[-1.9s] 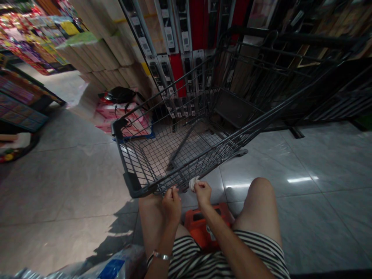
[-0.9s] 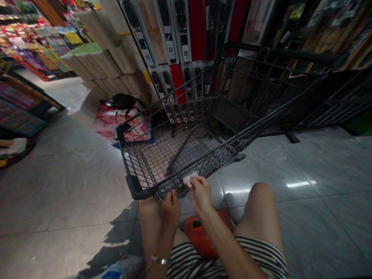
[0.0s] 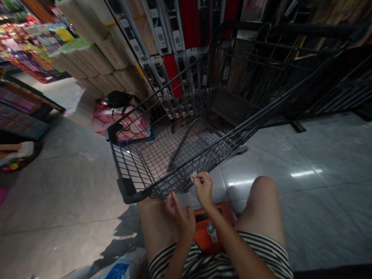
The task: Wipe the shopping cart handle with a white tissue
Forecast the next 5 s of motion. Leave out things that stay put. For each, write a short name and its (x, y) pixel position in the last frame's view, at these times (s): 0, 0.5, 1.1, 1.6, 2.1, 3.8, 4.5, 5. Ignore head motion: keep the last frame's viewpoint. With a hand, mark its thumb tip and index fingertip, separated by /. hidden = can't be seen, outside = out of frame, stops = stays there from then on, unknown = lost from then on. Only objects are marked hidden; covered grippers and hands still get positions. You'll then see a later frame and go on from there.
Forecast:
white tissue: (194, 177) (201, 176) (201, 169) (205, 170) (209, 170) hidden (232, 152) (228, 154)
left hand: (185, 204)/(174, 192) (192, 196)/(183, 181) (188, 188)/(184, 175) (188, 180)/(187, 176) stops
right hand: (196, 179)/(195, 179) (202, 176)/(204, 177) (202, 168)/(203, 168) (208, 168)/(209, 169) (210, 167)/(210, 169) unknown

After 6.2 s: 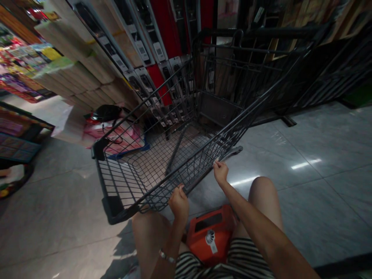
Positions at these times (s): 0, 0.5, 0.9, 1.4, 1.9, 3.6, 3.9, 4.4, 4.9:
white tissue: (216, 163) (207, 171) (201, 169) (191, 167) (187, 167) (164, 191) (181, 176) (208, 154) (224, 137)
left hand: (180, 188)/(182, 187) (184, 196)/(180, 184) (185, 203)/(180, 189) (182, 193)/(179, 184) (176, 191)/(178, 183) (180, 194)/(181, 184) stops
right hand: (214, 164)/(211, 163) (205, 169)/(203, 171) (198, 169)/(199, 168) (190, 166)/(192, 165) (187, 175)/(181, 175) (167, 198)/(159, 199) (190, 176)/(185, 177) (214, 151)/(213, 150) (227, 138)/(225, 136)

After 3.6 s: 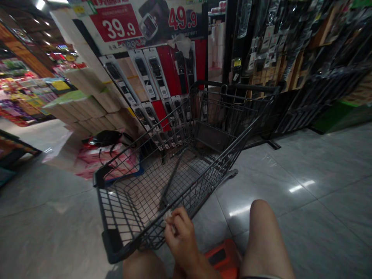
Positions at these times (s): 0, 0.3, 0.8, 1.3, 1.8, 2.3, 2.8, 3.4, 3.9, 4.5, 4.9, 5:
white tissue: (169, 217) (185, 199) (208, 177) (222, 161) (204, 179) (212, 171) (220, 166) (218, 164) (221, 166) (226, 162) (228, 159) (221, 164)
left hand: (183, 220)/(183, 209) (181, 218)/(181, 215) (180, 220)/(178, 215) (181, 222)/(180, 216) (185, 226)/(184, 217) (198, 182)/(197, 173) (201, 176)/(200, 169) (203, 177)/(201, 169) (202, 180)/(202, 171) stops
right hand: (171, 225)/(164, 225) (193, 199)/(189, 200) (214, 173)/(212, 173) (224, 162)/(222, 160) (204, 183)/(201, 185) (215, 175)/(214, 171) (222, 164)/(219, 161) (222, 162)/(221, 160) (222, 166)/(223, 161) unknown

